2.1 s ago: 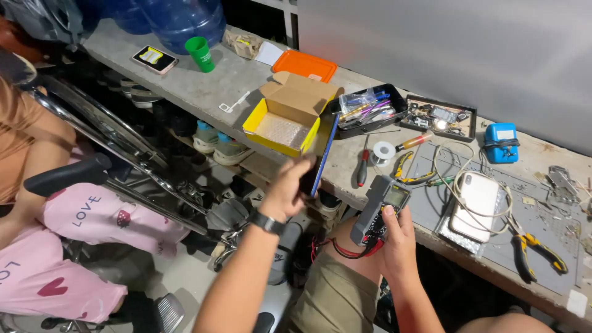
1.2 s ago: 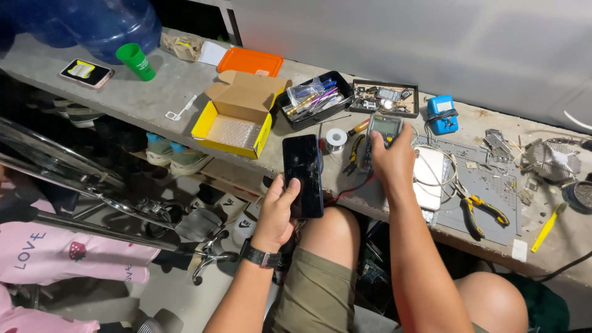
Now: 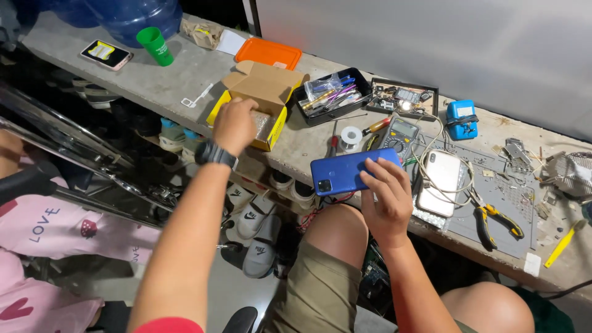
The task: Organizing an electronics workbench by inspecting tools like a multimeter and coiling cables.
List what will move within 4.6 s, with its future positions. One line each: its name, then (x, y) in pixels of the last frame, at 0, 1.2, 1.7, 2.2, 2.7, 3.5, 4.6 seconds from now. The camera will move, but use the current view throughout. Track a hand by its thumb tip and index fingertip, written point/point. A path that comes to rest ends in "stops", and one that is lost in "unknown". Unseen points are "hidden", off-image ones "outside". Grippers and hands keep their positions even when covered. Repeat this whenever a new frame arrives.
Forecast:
blue smartphone with cracked screen: (355, 172) (402, 186) (416, 196) (378, 216) (383, 231) (361, 195) (308, 155)
clear bubble wrap sleeve: (260, 125) (327, 170) (325, 169) (325, 157) (354, 169) (364, 193) (310, 155)
left hand: (252, 118)/(260, 110) (338, 182)/(348, 157) (322, 158)/(343, 148) (318, 148)/(331, 132) (356, 171)/(373, 148) (360, 184)/(384, 180) (305, 154)/(291, 140)
right hand: (369, 178)/(360, 173) (409, 200)/(420, 199) (422, 206)/(429, 203) (401, 217)/(402, 200) (398, 216)/(394, 203) (377, 221)/(397, 200) (412, 211)/(404, 207)

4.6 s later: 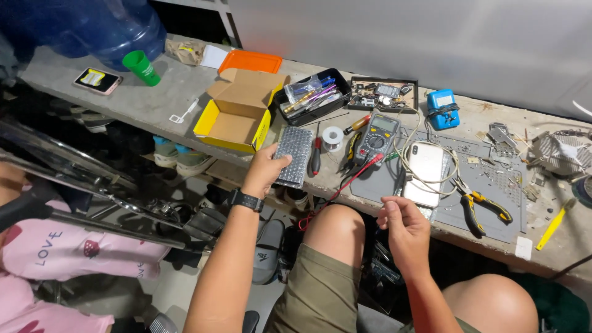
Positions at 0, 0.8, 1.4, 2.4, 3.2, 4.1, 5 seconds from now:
grey digital multimeter: (377, 138) (382, 134) (392, 167) (340, 186) (329, 175) (289, 164) (306, 157)
red and black test leads: (347, 183) hidden hidden (347, 230) (341, 212) (340, 229) (341, 244)
left hand: (288, 157)/(276, 144) (394, 149)/(364, 124) (392, 195)/(371, 151) (317, 192)/(332, 178) (312, 175)/(334, 169) (269, 160)/(292, 165) (321, 158)/(313, 166)
right hand: (393, 203)/(385, 199) (389, 202)/(382, 199) (407, 193)/(402, 176) (348, 200)/(342, 201) (366, 191)/(360, 182) (360, 213)/(361, 200) (376, 228)/(376, 224)

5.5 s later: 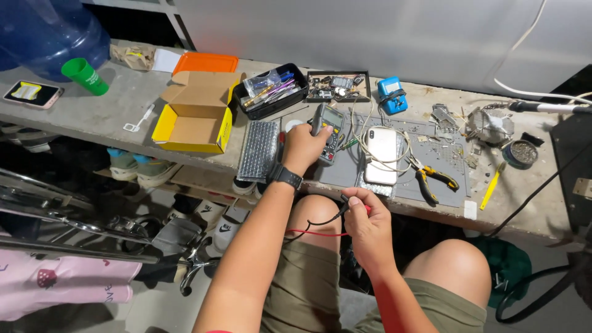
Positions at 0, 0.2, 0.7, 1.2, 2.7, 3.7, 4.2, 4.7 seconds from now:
red and black test leads: (326, 228) (324, 224) (332, 183) (226, 219) (312, 251) (390, 253) (374, 253) (388, 246)
left hand: (329, 129)/(319, 140) (330, 130)/(318, 140) (323, 191)/(325, 180) (125, 166)/(153, 185) (308, 224)/(336, 207) (311, 272)/(316, 300) (367, 261)/(395, 262) (370, 263)/(384, 296)
right hand: (353, 200)/(343, 191) (355, 193)/(345, 182) (347, 164)/(337, 151) (244, 235)/(252, 247) (349, 284)/(340, 273) (465, 234)/(459, 227) (393, 257)/(379, 222) (404, 231)/(400, 225)

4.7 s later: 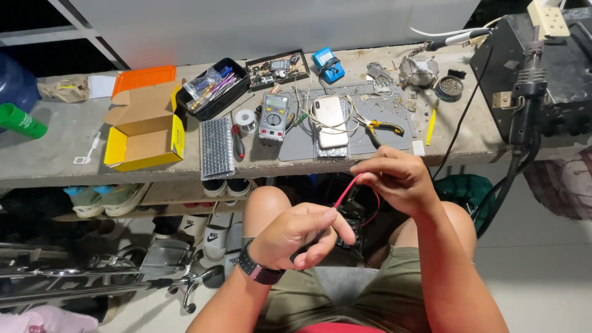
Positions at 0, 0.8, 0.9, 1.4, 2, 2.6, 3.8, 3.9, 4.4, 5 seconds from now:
red and black test leads: (344, 194) (307, 195) (288, 188) (294, 188) (307, 188) (327, 198) (320, 174) (323, 176) (350, 180) (360, 193)
left hand: (332, 213)/(351, 238) (302, 175)/(329, 172) (294, 163)/(311, 153) (284, 169)/(306, 173) (296, 173)/(317, 186) (322, 191)/(324, 210) (296, 171)/(311, 177) (298, 174)/(317, 175) (340, 189)/(343, 183) (345, 204)/(354, 196)
right hand: (356, 178)/(351, 173) (330, 193)/(326, 198) (310, 221)/(304, 211) (315, 216)/(311, 222) (329, 195)/(320, 195) (328, 206)/(317, 198) (335, 192)/(334, 177) (339, 190)/(341, 175) (353, 180)/(346, 166) (351, 178)/(356, 177)

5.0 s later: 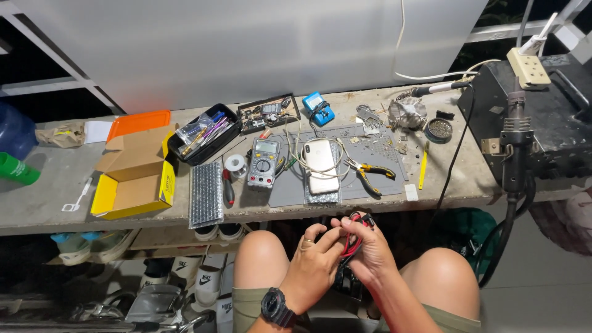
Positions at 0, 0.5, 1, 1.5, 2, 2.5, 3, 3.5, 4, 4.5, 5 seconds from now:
grey digital multimeter: (264, 163) (264, 163) (264, 163) (261, 155) (120, 172) (112, 195) (68, 186) stops
red and black test leads: (352, 239) (333, 234) (243, 217) (154, 219) (75, 208) (77, 214) (93, 168) (133, 169) (142, 173) (140, 171) (136, 173)
left hand: (338, 252)/(346, 243) (309, 227)/(319, 208) (257, 228)/(255, 216) (182, 207)/(180, 217) (98, 200)/(104, 214) (98, 206)/(106, 216) (130, 171)/(108, 155) (153, 185)/(139, 152) (147, 180)/(150, 176) (148, 184)/(151, 188) (144, 189)/(148, 184)
right hand: (343, 222)/(348, 221) (318, 220)/(325, 224) (244, 226)/(241, 194) (240, 172)/(265, 145) (151, 191)/(132, 160) (137, 193)/(129, 194) (105, 173)/(78, 161) (160, 178)/(161, 170) (158, 173)/(160, 175) (156, 192)/(163, 181) (162, 180)/(159, 176)

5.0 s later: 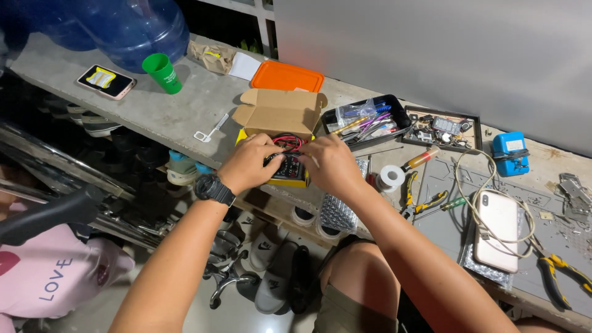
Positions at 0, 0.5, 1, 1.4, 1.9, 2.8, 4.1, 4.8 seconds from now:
yellow cardboard box: (276, 148) (273, 147) (270, 144) (269, 151) (270, 149) (269, 165) (271, 172) (271, 171)
left hand: (279, 158)/(281, 153) (285, 157)/(277, 159) (284, 154)/(274, 158) (233, 151)/(238, 150) (237, 137)/(236, 146) (236, 201)/(229, 178) (239, 208)/(237, 205) (243, 209)/(233, 199)
right hand: (303, 159)/(300, 153) (297, 125)/(304, 102) (300, 127)/(307, 101) (301, 151)/(301, 120) (298, 138)/(309, 116) (304, 188)/(306, 167) (305, 189)/(311, 169) (309, 192)/(312, 166)

